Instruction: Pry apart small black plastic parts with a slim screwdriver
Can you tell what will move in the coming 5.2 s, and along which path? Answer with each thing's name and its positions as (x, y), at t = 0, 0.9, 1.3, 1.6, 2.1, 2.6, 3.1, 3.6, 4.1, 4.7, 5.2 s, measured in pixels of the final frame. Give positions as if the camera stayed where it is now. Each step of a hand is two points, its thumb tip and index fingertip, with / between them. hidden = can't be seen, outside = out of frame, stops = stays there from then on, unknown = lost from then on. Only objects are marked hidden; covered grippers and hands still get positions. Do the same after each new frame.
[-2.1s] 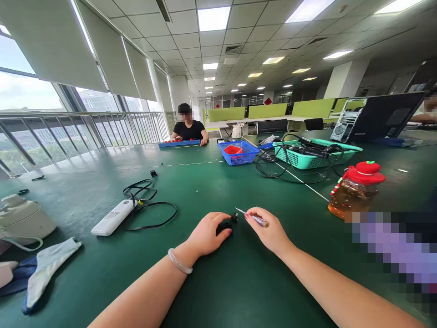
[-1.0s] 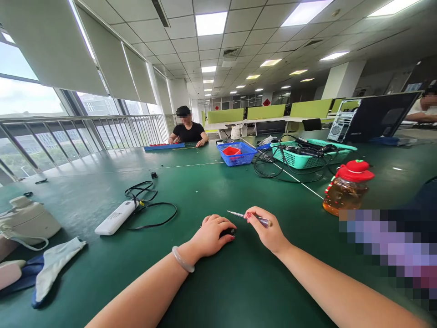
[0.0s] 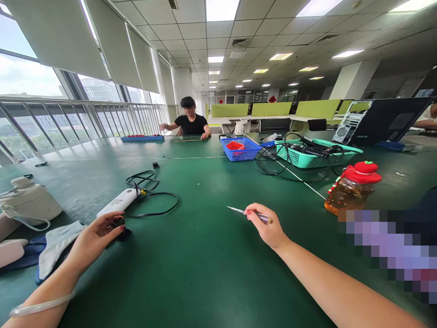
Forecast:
slim screwdriver: (251, 214) (250, 214) (255, 219) (259, 228) (259, 228) (259, 228) (258, 229) (258, 229) (259, 229) (259, 229) (251, 237)
black plastic housing: (124, 233) (121, 234) (122, 234) (124, 234) (121, 237) (124, 236) (124, 235) (126, 236) (223, 240) (230, 221) (229, 220)
flat black plastic cover: hidden hidden hidden hidden (106, 241) (105, 230) (120, 233) hidden hidden hidden hidden
left hand: (127, 223)/(124, 213) (121, 230)/(125, 227) (124, 233)/(126, 228) (131, 235)/(131, 229) (118, 241)/(122, 223) (111, 229)/(112, 221) (125, 236)/(131, 224) (130, 236)/(134, 228) (215, 244)/(231, 250) (233, 225)/(236, 211) (232, 225)/(234, 215)
right hand: (248, 210)/(246, 217) (247, 211)/(246, 219) (250, 210)/(252, 224) (245, 219)/(259, 234) (247, 218)/(259, 234) (247, 218)/(260, 234) (247, 219)/(259, 235) (246, 219)/(258, 235) (245, 219)/(257, 234) (246, 219)/(255, 234) (243, 233)/(244, 241)

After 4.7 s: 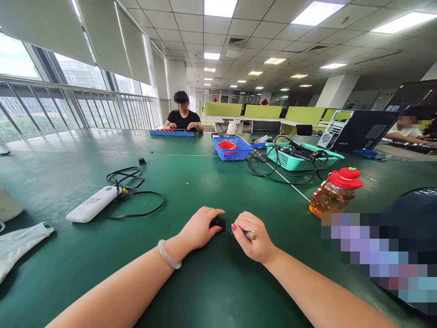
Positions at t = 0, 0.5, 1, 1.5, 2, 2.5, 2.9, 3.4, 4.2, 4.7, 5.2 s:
slim screwdriver: (247, 234) (239, 243) (236, 244) (233, 251) (219, 261) (225, 252) (223, 257) (226, 253) (224, 244) (222, 245) (224, 241)
left hand: (220, 227)/(225, 213) (220, 228)/(222, 217) (218, 228)/(222, 216) (217, 227)/(222, 216) (216, 226)/(222, 216) (216, 227)/(222, 217) (216, 226)/(222, 215) (215, 226)/(221, 212) (211, 220)/(216, 208) stops
right hand: (234, 223)/(243, 240) (230, 238)/(230, 247) (226, 238)/(228, 246) (223, 244)/(230, 251) (209, 258)/(221, 259) (213, 249)/(224, 253) (212, 251)/(221, 256) (216, 246)/(224, 253) (215, 245)/(224, 248) (216, 247)/(222, 248) (221, 237)/(222, 241)

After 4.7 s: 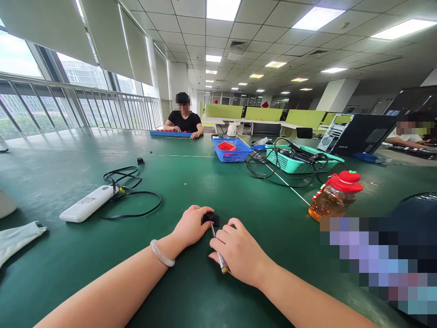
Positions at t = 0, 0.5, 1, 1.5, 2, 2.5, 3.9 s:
slim screwdriver: (218, 249) (220, 245) (231, 230) (241, 213) (239, 220) stops
left hand: (209, 222)/(214, 212) (209, 222)/(213, 211) (211, 222)/(212, 210) (212, 222)/(214, 212) (214, 229)/(218, 217) (214, 231)/(218, 215) (216, 223)/(222, 212)
right hand: (212, 251)/(218, 251) (217, 241)/(219, 245) (225, 225)/(222, 229) (238, 205)/(236, 213) (233, 214)/(233, 225) stops

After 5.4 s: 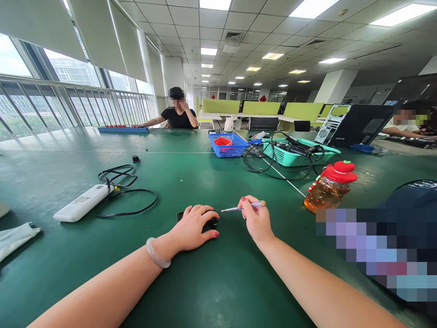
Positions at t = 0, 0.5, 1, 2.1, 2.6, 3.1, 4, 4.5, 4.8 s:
slim screwdriver: (243, 207) (242, 208) (239, 209) (239, 210) (239, 211) (239, 210) (238, 212) (231, 213) (233, 230)
black plastic housing: (210, 224) (183, 237) (96, 240) (92, 238) (92, 243) (94, 241) (99, 236) (208, 211) (211, 212)
flat black plastic cover: (182, 217) (153, 233) hidden hidden (72, 249) (67, 230) (95, 234) hidden hidden
left hand: (217, 232)/(219, 218) (186, 241)/(191, 237) (101, 231)/(109, 223) (88, 234)/(102, 224) (93, 250)/(103, 229) (75, 236)/(75, 222) (102, 239)/(110, 227) (209, 216)/(213, 202) (214, 219)/(218, 203)
right hand: (242, 197)/(240, 211) (240, 200)/(238, 213) (238, 200)/(236, 212) (236, 202)/(234, 214) (236, 202)/(234, 214) (236, 202)/(234, 215) (234, 205)/(232, 218) (228, 215)/(223, 216) (224, 226)/(227, 234)

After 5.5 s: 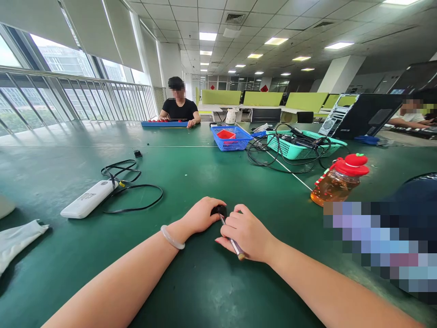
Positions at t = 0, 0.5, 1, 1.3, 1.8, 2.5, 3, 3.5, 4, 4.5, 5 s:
slim screwdriver: (232, 240) (235, 236) (239, 229) (246, 213) (240, 228) (246, 211) (249, 200) (246, 206) (248, 205) (236, 215) (245, 204)
left hand: (220, 215)/(227, 207) (220, 216)/(226, 204) (221, 215)/(226, 204) (222, 216)/(225, 206) (220, 215)/(224, 207) (221, 216)/(225, 196) (220, 216)/(225, 198) (220, 217)/(224, 202) stops
right hand: (219, 235)/(229, 238) (222, 228)/(230, 236) (227, 221)/(233, 230) (236, 205)/(239, 217) (228, 223)/(233, 231) (236, 206)/(237, 215) (244, 192)/(242, 202) (238, 199)/(238, 212) (242, 194)/(241, 209) (231, 212)/(230, 221) (237, 197)/(236, 208)

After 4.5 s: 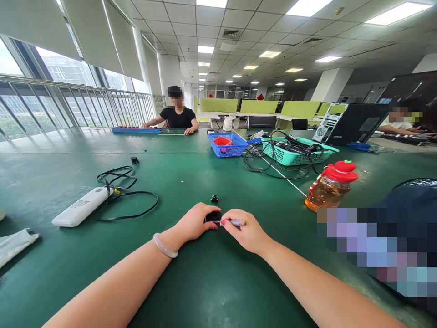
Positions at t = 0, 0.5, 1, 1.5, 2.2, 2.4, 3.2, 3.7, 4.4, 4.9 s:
slim screwdriver: (231, 222) (240, 210) (237, 202) (231, 206) (237, 206) (236, 207) stops
black plastic housing: (214, 218) (214, 217) (213, 218) (210, 214) (208, 214) (204, 220) (90, 247) stops
small black plastic insert: (214, 199) (214, 199) (214, 199) (214, 199) hidden hidden hidden (86, 239) hidden hidden
left hand: (217, 226)/(221, 210) (217, 222)/(222, 211) (203, 207)/(208, 205) (215, 217)/(215, 212) (213, 216)/(214, 212) (208, 224)/(210, 221) (96, 228)/(105, 219) (84, 239)/(94, 229) (89, 246)/(97, 235) (92, 247)/(101, 236)
right hand: (225, 219)/(225, 228) (232, 204)/(231, 215) (234, 202)/(231, 201) (227, 210)/(223, 204) (238, 201)/(231, 206) (235, 204)/(228, 208) (234, 206)/(227, 209) stops

